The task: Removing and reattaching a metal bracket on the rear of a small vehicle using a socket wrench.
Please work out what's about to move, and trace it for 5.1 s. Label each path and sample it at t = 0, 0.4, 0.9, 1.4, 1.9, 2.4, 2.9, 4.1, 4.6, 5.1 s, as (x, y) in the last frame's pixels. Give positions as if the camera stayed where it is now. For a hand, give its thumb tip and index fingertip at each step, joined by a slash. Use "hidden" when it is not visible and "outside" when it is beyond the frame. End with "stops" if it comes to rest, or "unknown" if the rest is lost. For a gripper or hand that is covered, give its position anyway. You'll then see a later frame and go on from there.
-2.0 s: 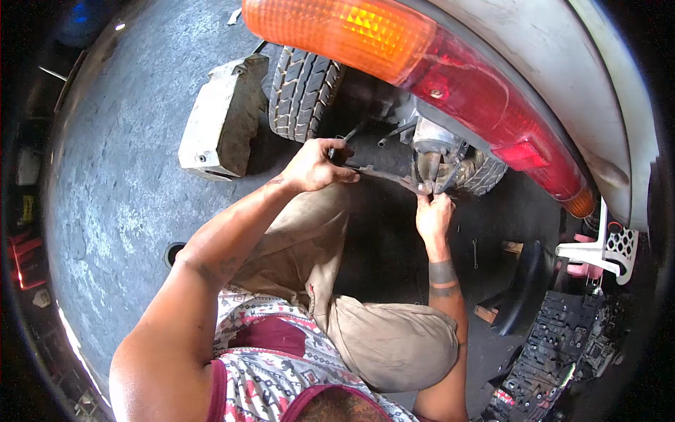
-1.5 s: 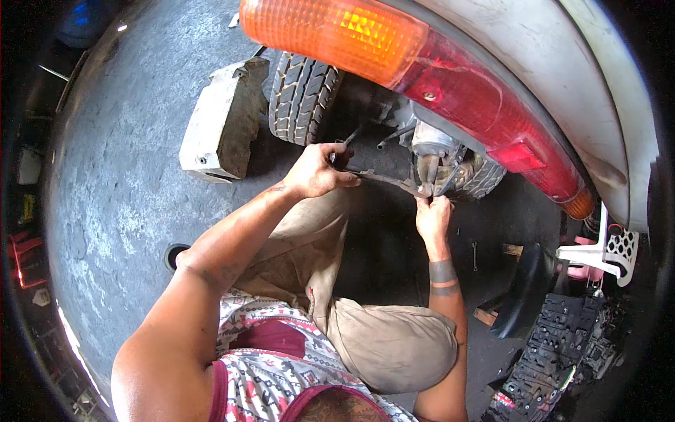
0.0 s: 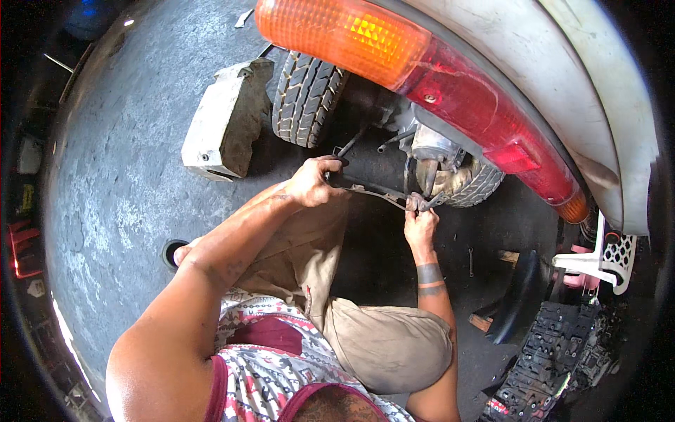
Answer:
U-shaped metal bracket: (376, 190) (376, 190) (377, 190) (392, 176) (391, 174) (383, 175) (383, 181) (374, 173) (373, 177) (361, 183)
left hand: (346, 195)/(340, 177) (348, 200)/(344, 180) (351, 199)/(342, 177) (365, 173)/(352, 157) (368, 171)/(351, 150) (339, 144)/(341, 144) (344, 156)/(349, 155) (333, 139)/(338, 142) (331, 145)/(343, 149) (369, 202)/(362, 156)
right hand: (410, 200)/(415, 196) (414, 197)/(420, 195) (414, 194)/(415, 209) (426, 192)/(428, 198) (425, 190)/(428, 198) (425, 192)/(427, 199) (425, 196)/(427, 203) (411, 192)/(416, 195) (414, 190)/(419, 194) (361, 230)/(357, 227)

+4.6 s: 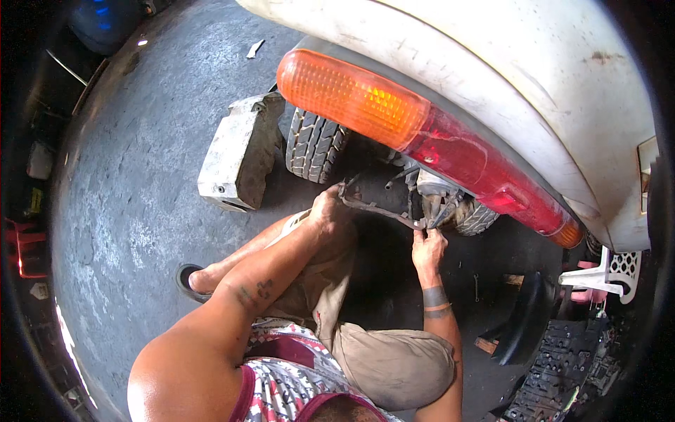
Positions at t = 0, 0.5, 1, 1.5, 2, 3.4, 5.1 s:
U-shaped metal bracket: (381, 211) (367, 217) (373, 238) (369, 242) (388, 263) (383, 224) (394, 339)
left hand: (341, 181)/(353, 184) (377, 238)/(370, 194) (423, 283)/(442, 260) (419, 284)/(436, 267) (373, 235)/(374, 228) (356, 195)/(339, 177) (341, 116)/(352, 104)
right hand: (419, 223)/(424, 226) (369, 260)/(365, 257) (448, 259)/(434, 253) (443, 238)/(433, 235) (443, 240)/(433, 241) (416, 235)/(412, 233) (270, 392)/(278, 401)

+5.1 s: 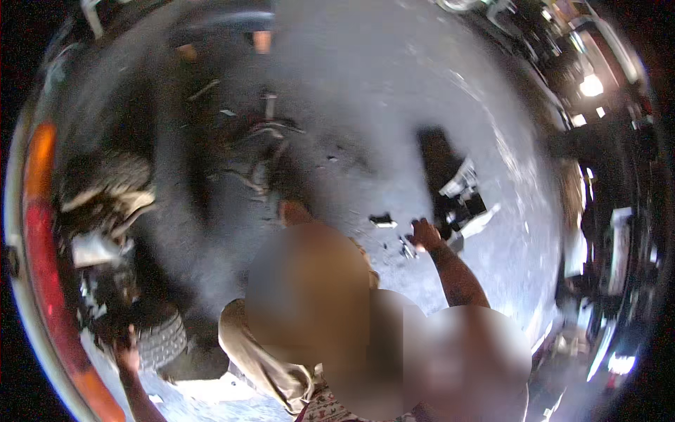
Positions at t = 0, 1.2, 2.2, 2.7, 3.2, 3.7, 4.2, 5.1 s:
Y-shaped socket wrench: hidden hidden hidden (268, 124) (268, 125) (216, 109) (168, 305) (174, 277)
right hand: (405, 233)/(413, 220) (75, 180)/(56, 127) (305, 119)/(306, 97) (306, 136)/(307, 119) (296, 140)/(300, 132) (206, 106)/(216, 98) (143, 247)/(151, 254) (134, 247)/(135, 248)

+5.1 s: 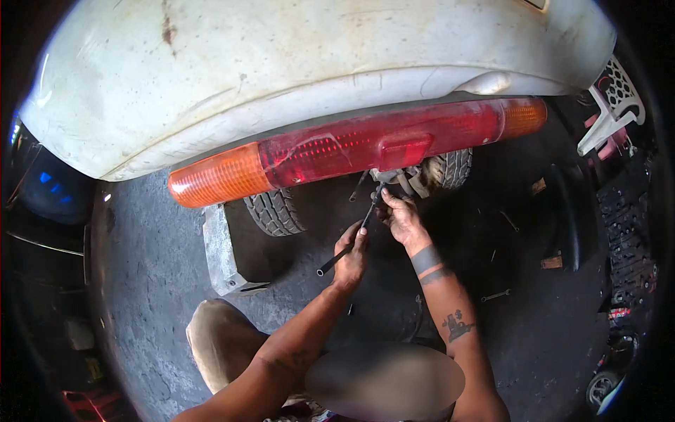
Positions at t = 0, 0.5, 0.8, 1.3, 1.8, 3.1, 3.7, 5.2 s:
Y-shaped socket wrench: (355, 242) (357, 246) (356, 244) (359, 228) (365, 234) (362, 236) (372, 243) (357, 235)
left hand: (365, 228)/(366, 224) (366, 231)/(363, 223) (367, 230)/(363, 221) (365, 229)/(359, 220) (371, 233)/(364, 220) (348, 241)/(347, 224) (371, 240)/(364, 237) (346, 248)/(336, 240)

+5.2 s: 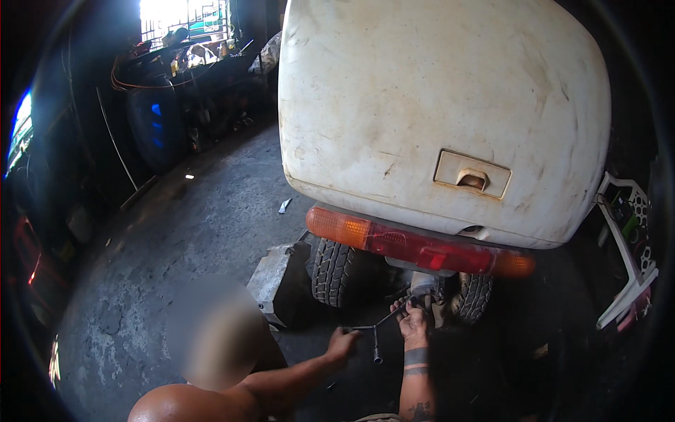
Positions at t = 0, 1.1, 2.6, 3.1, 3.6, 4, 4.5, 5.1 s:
Y-shaped socket wrench: (376, 327) (370, 314) (375, 320) (371, 328) (372, 330) (369, 332) (406, 331) (406, 332)
left hand: (364, 328)/(359, 321) (377, 299)/(381, 303) (388, 314)/(392, 311) (383, 313)/(376, 323) (381, 315)/(376, 325) (379, 319)/(382, 318) (413, 330)/(416, 311) (414, 329)/(418, 312)
right hand: (409, 301)/(406, 299) (404, 310)/(399, 315) (458, 288)/(462, 288) (412, 310)/(438, 298) (410, 319)/(433, 302) (425, 314)/(444, 306) (461, 296)/(456, 301) (460, 315)/(465, 312)

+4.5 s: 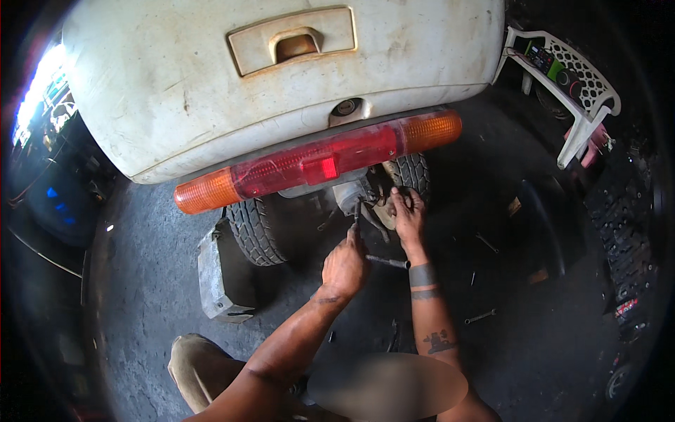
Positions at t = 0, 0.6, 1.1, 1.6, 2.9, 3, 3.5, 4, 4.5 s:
Y-shaped socket wrench: (356, 254) (357, 256) (352, 239) (357, 250) (376, 234) (375, 234) (373, 227) (374, 239) (375, 234)
left hand: (363, 249)/(355, 228) (362, 248)/(357, 229) (358, 229)/(355, 219) (361, 242)/(357, 227) (367, 229)/(382, 220) (364, 225)/(375, 221) (369, 209)/(386, 217) (366, 222)/(380, 221) (371, 221)/(370, 225)
right hand: (395, 190)/(393, 197) (404, 211)/(408, 205) (386, 220)/(394, 199) (389, 222)/(396, 205) (422, 220)/(412, 220) (422, 222)/(413, 223) (397, 257)/(388, 230) (374, 242)/(391, 242) (401, 239)/(405, 214)

